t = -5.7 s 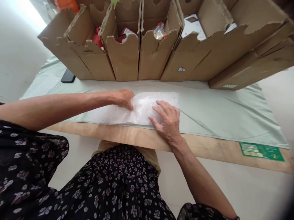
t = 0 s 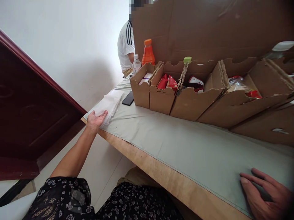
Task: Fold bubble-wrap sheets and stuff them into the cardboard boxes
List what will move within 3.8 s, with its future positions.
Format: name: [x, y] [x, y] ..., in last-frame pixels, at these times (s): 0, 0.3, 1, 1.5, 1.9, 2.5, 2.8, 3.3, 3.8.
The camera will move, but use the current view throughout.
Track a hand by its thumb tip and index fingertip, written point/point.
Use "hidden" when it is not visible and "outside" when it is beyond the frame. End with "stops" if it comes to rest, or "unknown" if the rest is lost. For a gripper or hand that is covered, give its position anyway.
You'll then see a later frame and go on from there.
left hand: [94, 111]/[98, 109] [101, 129]/[104, 125] [150, 157]/[153, 148] [149, 157]/[153, 149] [167, 157]/[169, 149] [182, 139]/[181, 135] stops

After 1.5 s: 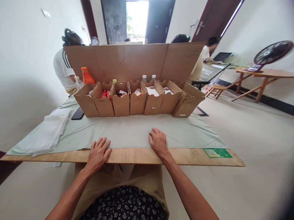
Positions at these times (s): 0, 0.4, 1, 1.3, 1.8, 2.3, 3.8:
cardboard box with red snack packets: [188, 100] [188, 100] [188, 100] [188, 100] [188, 100] [192, 107] [179, 113]
left hand: [108, 149]/[110, 142] [118, 140]/[119, 136] [126, 127]/[125, 125] [125, 127]/[125, 126] [126, 127]/[125, 126] [126, 127]/[125, 125] [162, 124]/[160, 112]
right hand: [151, 136]/[148, 135] [158, 130]/[155, 127] [171, 98]/[168, 98] [171, 100]/[168, 98] [196, 103]/[194, 95] [191, 111]/[191, 111] [187, 122]/[187, 119]

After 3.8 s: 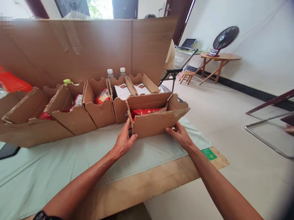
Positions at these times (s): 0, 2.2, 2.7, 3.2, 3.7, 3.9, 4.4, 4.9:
bubble-wrap sheet: hidden outside [32, 199] [79, 169] [79, 167] [81, 167] [82, 162] [80, 167]
right hand: [166, 127]/[166, 120] [89, 178]/[86, 171] outside/[41, 210] [113, 190]/[106, 185] [90, 188]/[84, 190] [93, 182]/[88, 184] [92, 185]/[85, 182] [89, 180]/[83, 177]

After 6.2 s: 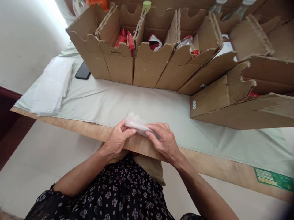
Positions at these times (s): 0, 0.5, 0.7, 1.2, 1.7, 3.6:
cardboard box with red snack packets: [246, 99] [246, 99] [246, 99] [246, 99] [246, 119] [223, 107]
bubble-wrap sheet: [138, 125] [155, 139] [215, 140] outside hidden hidden
left hand: [137, 130]/[136, 122] [154, 138]/[153, 133] [183, 132]/[190, 113] [255, 113]/[265, 118] [248, 117]/[267, 120] [231, 127]/[240, 98]
right hand: [147, 130]/[142, 127] [165, 145]/[162, 142] [231, 150]/[224, 146] outside unknown

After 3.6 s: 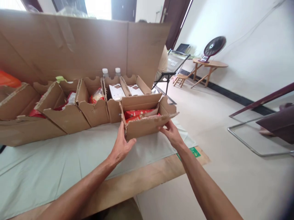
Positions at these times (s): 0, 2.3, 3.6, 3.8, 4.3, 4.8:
cardboard box with red snack packets: [146, 117] [169, 123] [167, 106] [161, 99] [150, 92] [150, 92]
cardboard box with white carton: [136, 86] [136, 86] [136, 86] [136, 86] [136, 86] [140, 96]
left hand: [135, 136]/[129, 118] [155, 152]/[149, 132] [151, 151]/[156, 135] [139, 168]/[146, 156] [140, 171]/[144, 160] [138, 168]/[142, 158]
right hand: [158, 126]/[160, 118] [180, 129]/[170, 124] [166, 123]/[168, 118] [159, 113]/[160, 108] [163, 106]/[163, 105] [141, 102]/[140, 101]

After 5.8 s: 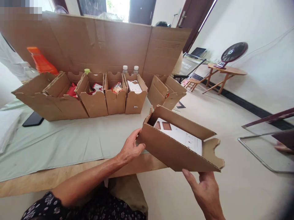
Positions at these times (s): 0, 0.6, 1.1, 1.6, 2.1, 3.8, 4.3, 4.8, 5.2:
cardboard box with white carton: [178, 141] [137, 114] [136, 111] [132, 111] [137, 112] [139, 109] stops
bubble-wrap sheet: hidden hidden hidden hidden hidden hidden outside [70, 166] [101, 146]
left hand: [143, 145]/[145, 130] [116, 132]/[113, 117] [116, 131]/[113, 120] [116, 129]/[114, 119] [115, 133]/[113, 120] outside outside unknown
right hand: [182, 167]/[190, 156] [147, 123]/[150, 118] [141, 106]/[135, 95] [115, 119]/[118, 111] [154, 120]/[159, 116] unknown

